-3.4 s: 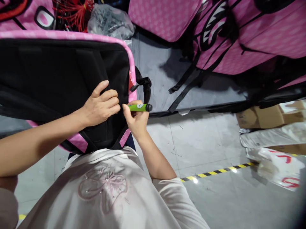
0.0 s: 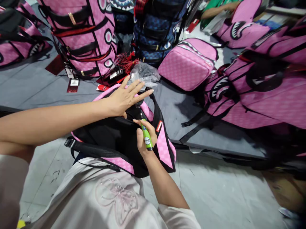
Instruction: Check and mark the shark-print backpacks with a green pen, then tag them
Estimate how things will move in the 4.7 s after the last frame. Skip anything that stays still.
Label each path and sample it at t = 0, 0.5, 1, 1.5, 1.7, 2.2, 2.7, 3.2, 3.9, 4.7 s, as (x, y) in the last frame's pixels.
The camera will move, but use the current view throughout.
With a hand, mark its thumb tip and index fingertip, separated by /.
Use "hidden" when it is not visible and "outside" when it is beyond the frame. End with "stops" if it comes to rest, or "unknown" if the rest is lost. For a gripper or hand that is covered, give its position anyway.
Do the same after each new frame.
pink shark-print backpack with black back panel: (124, 137) (123, 134) (122, 134) (122, 132) (120, 131) (120, 132) (121, 132) (121, 132) (120, 134) (126, 137)
green pen: (146, 135) (148, 129) (142, 120) (141, 120) (140, 119) (139, 120) (140, 119) (138, 119) (136, 118) (130, 124)
left hand: (130, 115)/(152, 92) (130, 110)/(149, 90) (130, 109)/(143, 91) (129, 107)/(143, 91) (128, 106)/(143, 91) (129, 107)/(142, 91) (130, 106)/(142, 91) (130, 106)/(142, 92) (128, 106)/(141, 90) (111, 112)/(132, 80)
right hand: (137, 129)/(140, 121) (141, 125)/(145, 118) (135, 120)/(134, 118) (135, 119)/(129, 116) (136, 119)/(129, 116) (136, 119)/(129, 117) (135, 120)/(129, 116) (134, 120)/(130, 116) (132, 119)/(129, 115) (123, 123)/(121, 120)

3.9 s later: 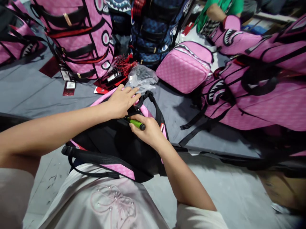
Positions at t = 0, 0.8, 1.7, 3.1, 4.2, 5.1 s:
pink shark-print backpack with black back panel: (120, 140) (126, 143) (128, 145) (125, 139) (126, 133) (127, 135)
green pen: (136, 123) (130, 131) (128, 125) (121, 114) (121, 112) (123, 115)
left hand: (127, 111)/(141, 94) (110, 118)/(131, 85) (110, 109)/(133, 89) (111, 104)/(121, 81) (111, 103)/(120, 84) (111, 103)/(119, 86)
right hand: (132, 125)/(129, 120) (124, 130)/(120, 127) (123, 125)/(120, 120) (116, 115)/(114, 109) (119, 115)/(116, 107) (121, 116)/(117, 108)

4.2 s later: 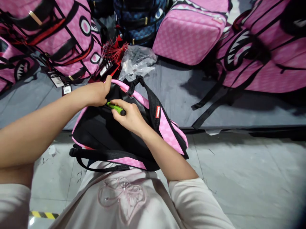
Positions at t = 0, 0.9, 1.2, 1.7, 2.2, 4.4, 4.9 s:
pink shark-print backpack with black back panel: (128, 128) (130, 130) (131, 131) (130, 131) (129, 131) (121, 132) (119, 141)
left hand: (105, 101)/(109, 77) (105, 101)/(109, 79) (105, 100)/(109, 79) (105, 101)/(109, 78) (105, 100)/(108, 78) (101, 99)/(109, 80) (112, 96)/(113, 79)

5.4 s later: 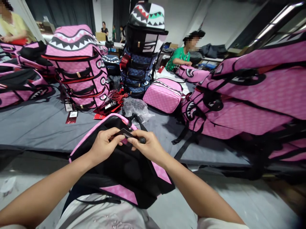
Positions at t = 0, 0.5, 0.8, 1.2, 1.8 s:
pink shark-print backpack with black back panel: (120, 165) (120, 162) (118, 161) (117, 160) (115, 160)
green pen: (140, 139) (136, 129) (145, 136) (139, 131) (139, 135)
left hand: (125, 136)/(125, 137) (109, 137)/(110, 128) (107, 138)/(104, 125) (108, 137)/(101, 122) (108, 139)/(100, 123)
right hand: (129, 138)/(128, 139) (132, 127)/(127, 126) (121, 135)/(118, 135) (119, 136)/(117, 137) (118, 135)/(114, 135)

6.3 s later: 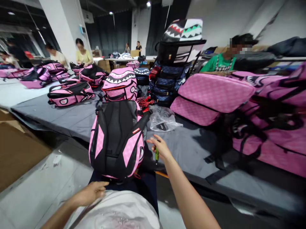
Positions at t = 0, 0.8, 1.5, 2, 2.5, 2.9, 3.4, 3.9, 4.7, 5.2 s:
pink shark-print backpack with black back panel: (117, 139) (130, 139) (123, 136) (120, 138) (122, 133) (118, 134) (117, 133) (118, 131) stops
green pen: (157, 155) (161, 166) (166, 179) (149, 162) (157, 143) (156, 149) (157, 147) (153, 148) stops
left hand: (109, 158)/(108, 151) (150, 148)/(149, 138) (153, 151)/(147, 144) (136, 126)/(132, 121) (143, 145)/(142, 138) (139, 146)/(141, 138) (135, 143)/(137, 139) (137, 142)/(135, 142) stops
right hand: (151, 137)/(153, 134) (155, 147)/(157, 146) (144, 159)/(145, 158) (143, 162)/(144, 159) (158, 132)/(162, 129) (152, 140)/(147, 144) (149, 139)/(149, 145) (144, 141)/(144, 145) stops

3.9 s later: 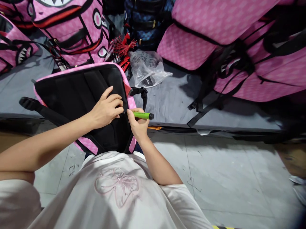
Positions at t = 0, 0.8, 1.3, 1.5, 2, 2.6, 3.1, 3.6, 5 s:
pink shark-print backpack with black back panel: (88, 107) (88, 106) (87, 105) (88, 106) (88, 107) (88, 112) (90, 113) (81, 118) (124, 129)
green pen: (141, 115) (142, 113) (139, 112) (142, 113) (140, 113) (139, 115) (141, 116) (148, 128) (140, 134)
left hand: (120, 113)/(119, 113) (120, 111)/(119, 114) (121, 111)/(119, 112) (121, 111)/(119, 112) (121, 111)/(120, 112) (121, 111)/(120, 112) (120, 112)/(120, 111) (108, 111)/(103, 107) (125, 106)/(141, 77)
right hand: (128, 110)/(129, 114) (129, 108)/(130, 112) (128, 109)/(129, 113) (129, 109)/(130, 112) (128, 109)/(129, 112) (128, 110)/(129, 112) (128, 111)/(129, 113) (132, 122)/(134, 113) (131, 124)/(129, 117)

